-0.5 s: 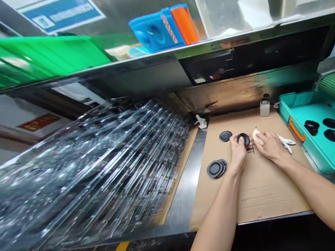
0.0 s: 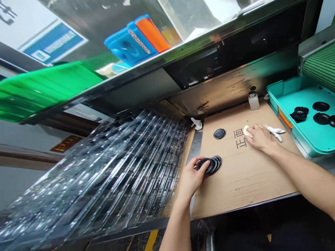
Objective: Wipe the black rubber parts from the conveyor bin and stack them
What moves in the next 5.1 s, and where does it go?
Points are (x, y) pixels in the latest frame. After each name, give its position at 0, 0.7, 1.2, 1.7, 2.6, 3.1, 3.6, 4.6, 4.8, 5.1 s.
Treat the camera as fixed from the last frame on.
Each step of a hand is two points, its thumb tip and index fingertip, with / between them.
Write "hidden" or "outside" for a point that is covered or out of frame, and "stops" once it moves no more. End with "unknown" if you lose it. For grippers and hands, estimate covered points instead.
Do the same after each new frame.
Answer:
cream half-round sponge: (247, 131) (251, 130) hidden hidden (239, 124) (240, 124) (241, 134) (241, 124) (240, 124) (242, 129)
black rubber disc: (203, 165) (212, 159) hidden hidden (207, 161) stops
black rubber disc: hidden outside outside (305, 72) (239, 135) (239, 135) (238, 134) (240, 135) (240, 135) (236, 134)
left hand: (210, 160)/(206, 159) (218, 160)/(218, 149) outside (315, 65)/(296, 69) (235, 130)/(240, 127) (234, 129)/(239, 126) (233, 129)/(239, 124) (236, 130)/(241, 125) (236, 131)/(241, 125) (230, 129)/(236, 125)

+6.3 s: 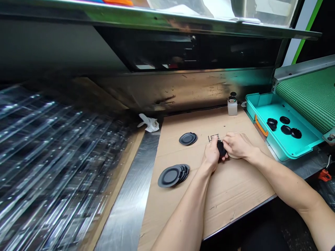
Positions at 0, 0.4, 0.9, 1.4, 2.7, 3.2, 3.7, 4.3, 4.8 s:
cream half-round sponge: (234, 156) (234, 156) (234, 156) (234, 156) (234, 156) (234, 156) (234, 156) (234, 156) (218, 138)
small white cloth: hidden hidden hidden hidden (223, 143) hidden hidden hidden (247, 138)
black rubber disc: (221, 148) (223, 149) (222, 148) (223, 150) (216, 141) (212, 137) (216, 143) (209, 141) (214, 141)
left hand: (218, 134)/(226, 147) (219, 136)/(227, 150) (220, 135)/(227, 149) (220, 136)/(227, 149) (210, 135)/(220, 131) (208, 135)/(219, 131) (209, 136)/(219, 131) (201, 138)/(211, 133) (209, 137)/(215, 133)
right hand: (224, 142)/(226, 145) (224, 142)/(227, 145) (224, 142)/(227, 145) (224, 142)/(226, 145) (215, 140)/(215, 141) (211, 149)/(209, 147) (219, 140)/(218, 141) (232, 138)/(235, 135) (214, 145)/(216, 141)

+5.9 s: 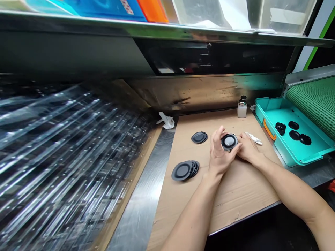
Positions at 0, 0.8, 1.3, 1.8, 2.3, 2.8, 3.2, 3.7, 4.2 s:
stack of black rubber discs: (188, 170) (188, 170) (188, 170) (184, 171) (208, 194) (229, 214) (243, 229) (247, 233) (243, 225)
black rubber disc: (229, 142) (196, 171) (194, 158) (219, 162) stops
orange air blow gun: (332, 186) (332, 186) (332, 186) (332, 186) (332, 186) (334, 192) outside outside outside
left hand: (237, 145)/(224, 130) (211, 173)/(207, 156) (208, 164)/(202, 148) (202, 179)/(199, 153) unknown
right hand: (234, 145)/(233, 139) (232, 145)/(234, 140) (232, 145)/(234, 140) (231, 145)/(233, 141) outside (325, 187)/(319, 185) outside outside outside

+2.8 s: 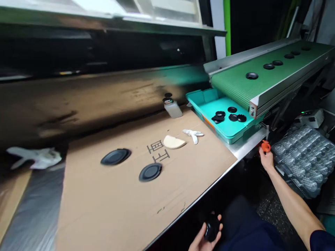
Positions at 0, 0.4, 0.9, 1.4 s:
stack of black rubber discs: (195, 211) (216, 212) (217, 214) (214, 211)
orange air blow gun: (266, 146) (253, 214) (238, 223) (241, 222)
right hand: (262, 146)/(261, 147) (255, 214)/(255, 211) (242, 228)/(249, 226) (244, 228)/(250, 220)

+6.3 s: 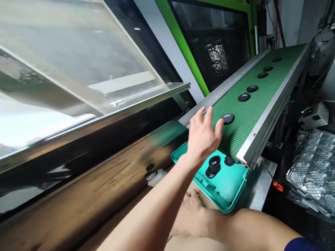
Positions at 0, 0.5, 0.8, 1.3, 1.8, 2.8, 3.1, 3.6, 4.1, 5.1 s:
cream half-round sponge: (152, 238) (150, 240) (148, 241) outside outside outside outside outside outside outside
black rubber disc: (227, 119) (159, 193) outside outside outside outside outside outside outside outside
left hand: (223, 124)/(218, 118) (163, 185)/(163, 175) outside outside outside outside/(132, 246) outside/(131, 247) outside/(136, 242) outside/(139, 238) outside/(140, 236)

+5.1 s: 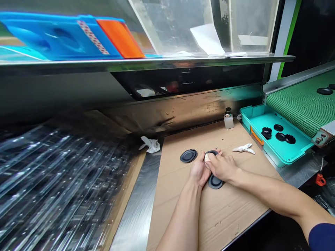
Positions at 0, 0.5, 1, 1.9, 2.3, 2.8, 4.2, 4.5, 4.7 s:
cream half-round sponge: (208, 159) (229, 148) (229, 148) hidden hidden hidden hidden hidden hidden
small white cloth: (244, 149) (242, 149) (241, 150) (219, 153) (222, 151) (218, 150) (221, 150) stops
black rubber disc: (211, 155) (204, 155) (214, 153) (210, 157) (212, 162) (217, 163) (214, 164) (210, 162) (210, 161)
left hand: (204, 152)/(214, 147) (198, 151)/(204, 147) (224, 155)/(206, 141) (200, 151)/(215, 149) (204, 153)/(217, 154) (202, 148)/(222, 155) (199, 148)/(223, 156) (194, 152)/(219, 153) (194, 152)/(218, 153)
right hand: (209, 158)/(212, 154) (236, 144)/(235, 140) (240, 146)/(238, 144) (219, 151)/(216, 146) (225, 146)/(220, 147) (217, 155)/(218, 160) (221, 154)/(224, 160) (221, 147)/(223, 154) (221, 148)/(222, 154)

